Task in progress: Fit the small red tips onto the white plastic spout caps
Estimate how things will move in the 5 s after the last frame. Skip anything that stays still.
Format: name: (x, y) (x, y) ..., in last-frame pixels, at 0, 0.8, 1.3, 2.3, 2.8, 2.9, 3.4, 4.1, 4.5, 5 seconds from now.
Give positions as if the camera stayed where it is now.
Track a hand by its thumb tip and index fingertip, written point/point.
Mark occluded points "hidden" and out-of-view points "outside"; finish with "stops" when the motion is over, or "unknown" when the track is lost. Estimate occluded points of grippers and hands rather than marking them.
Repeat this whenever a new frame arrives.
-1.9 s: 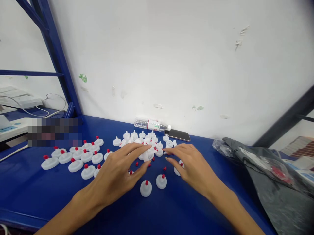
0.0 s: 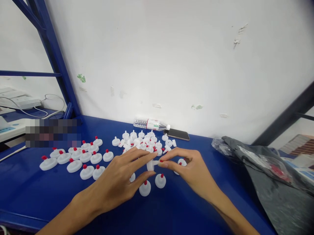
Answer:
white spout cap: (151, 165) (194, 154) (193, 156) stops
white spout cap: (169, 144) (169, 144) (169, 144) (144, 159) (143, 160) (143, 158) (144, 161) (145, 159) (165, 144) (181, 148)
small red tip: (161, 161) hidden hidden hidden hidden hidden (198, 151) (198, 151) hidden hidden
small red tip: hidden hidden hidden hidden hidden hidden (150, 157) (153, 152) (170, 134) hidden
left hand: (151, 171)/(160, 154) (144, 161)/(155, 147) (141, 158)/(153, 146) (147, 163)/(154, 151) (147, 163)/(152, 148) (147, 163)/(150, 148) (149, 165)/(150, 158) (152, 168)/(151, 156) (148, 161)/(150, 141) (144, 156)/(149, 146)
right hand: (161, 162)/(161, 163) (191, 149)/(193, 153) (178, 144)/(175, 136) (174, 143)/(175, 146) (176, 147)/(174, 149) (173, 143)/(170, 143) (149, 159)/(147, 159) (150, 158)/(150, 151) (167, 140)/(166, 137) (179, 147)/(182, 146)

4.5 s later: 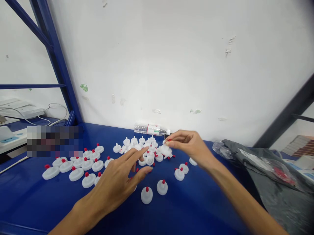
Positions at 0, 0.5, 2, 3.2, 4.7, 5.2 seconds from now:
white spout cap: (166, 150) (182, 153) hidden hidden hidden (181, 155)
white spout cap: (174, 146) (174, 146) (143, 167) (145, 168) (141, 166) (138, 167)
small red tip: (169, 140) hidden hidden hidden hidden (183, 151)
left hand: (149, 167)/(151, 147) (145, 163)/(150, 152) (151, 173)/(140, 165) (152, 176)/(146, 163) (152, 171)/(142, 157) (151, 171)/(142, 158)
right hand: (167, 146)/(166, 143) (180, 152)/(182, 151) (177, 164)/(176, 169) (155, 169)/(155, 167) (152, 172)/(163, 187) outside

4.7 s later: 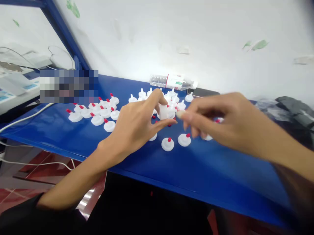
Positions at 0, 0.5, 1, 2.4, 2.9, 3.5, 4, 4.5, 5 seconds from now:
white spout cap: (167, 112) (164, 112) (163, 108) (230, 128) stops
white spout cap: (189, 98) (189, 98) (189, 98) (189, 98) (189, 98) (170, 110) (161, 110) (158, 111) (162, 113)
small red tip: hidden hidden (203, 145) hidden (235, 124) stops
left hand: (174, 122)/(162, 106) (174, 122)/(162, 107) (177, 123)/(162, 106) (167, 109)/(170, 95) (165, 109)/(170, 96) (171, 114)/(177, 95) (163, 114)/(163, 100) (157, 116)/(159, 105) (163, 118)/(161, 108)
right hand: (181, 121)/(193, 139) (152, 198)/(147, 192) (208, 147)/(206, 146) (230, 128)/(234, 130) (196, 91)/(196, 91) (186, 93)/(179, 102) (203, 110)/(199, 110) (201, 100)/(193, 98) (176, 106)/(170, 102)

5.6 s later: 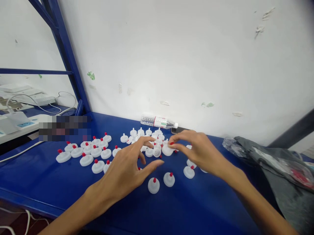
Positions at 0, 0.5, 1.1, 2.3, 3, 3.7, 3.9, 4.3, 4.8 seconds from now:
white spout cap: (168, 149) (187, 157) stops
white spout cap: (176, 147) (176, 147) (177, 147) (150, 149) (152, 155) (151, 156) (155, 155) (181, 146) hidden
small red tip: (171, 143) (189, 151) hidden hidden hidden hidden hidden hidden hidden
left hand: (160, 161)/(155, 141) (151, 154)/(155, 141) (151, 153)/(156, 143) (151, 153)/(160, 145) (157, 163)/(159, 151) (155, 164)/(158, 154) (158, 164)/(155, 134) (151, 152)/(155, 135) (151, 152)/(155, 138)
right hand: (171, 145)/(169, 145) (188, 155)/(189, 154) (178, 145)/(179, 146) (184, 147)/(181, 151) (161, 149)/(157, 149) (155, 155)/(152, 153) (159, 150)/(158, 149) (181, 143)/(180, 143) (171, 142)/(168, 139)

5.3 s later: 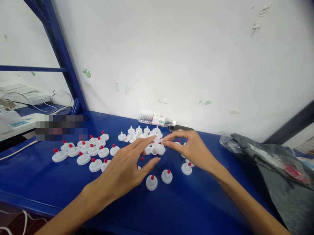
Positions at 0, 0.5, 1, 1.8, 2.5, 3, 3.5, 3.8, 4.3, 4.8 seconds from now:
white spout cap: (160, 149) (152, 150) (152, 150) (152, 153) (161, 154) (176, 159) stops
small red tip: (171, 148) (171, 148) (171, 148) (160, 146) (162, 146) (178, 154) stops
small red tip: (168, 146) (168, 146) (168, 146) (168, 146) (168, 146) (168, 146) (168, 146) (168, 145) (155, 152) (153, 149)
left hand: (156, 158)/(157, 137) (154, 156)/(156, 148) (154, 156)/(156, 149) (156, 159)/(157, 151) (155, 154)/(153, 130) (150, 151)/(154, 135) (149, 151)/(155, 137) (149, 152)/(155, 141) (152, 155)/(157, 153) (148, 150)/(154, 150)
right hand: (165, 142)/(163, 144) (174, 145)/(172, 148) (173, 148)/(171, 150) (159, 148)/(157, 146) (162, 149)/(163, 150) (171, 143)/(172, 146) unknown

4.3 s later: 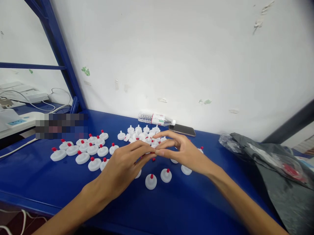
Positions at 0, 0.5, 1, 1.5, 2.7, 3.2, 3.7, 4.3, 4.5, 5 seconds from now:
white spout cap: (164, 140) (164, 140) (162, 141) (157, 156) (199, 139) (197, 140) (197, 145) (197, 145) (197, 145) hidden
small red tip: (154, 151) (152, 148) (150, 145) (152, 150) (198, 135) (199, 137) (200, 141) (200, 141) (200, 141) hidden
left hand: (152, 154)/(156, 153) (147, 150)/(154, 149) (146, 145)/(150, 145) (149, 149)/(155, 150) (148, 142)/(148, 131) (148, 142)/(149, 132) (148, 144)/(150, 137) (146, 146)/(150, 144) (149, 147)/(152, 143) (152, 151)/(150, 140)
right hand: (158, 151)/(153, 139) (167, 143)/(161, 142) (161, 145)/(161, 139) (157, 164)/(159, 158) (198, 140)/(196, 132) (196, 146)/(194, 135) (195, 134)/(191, 129) (159, 149)/(157, 148) (159, 147)/(156, 147) (166, 139)/(163, 140)

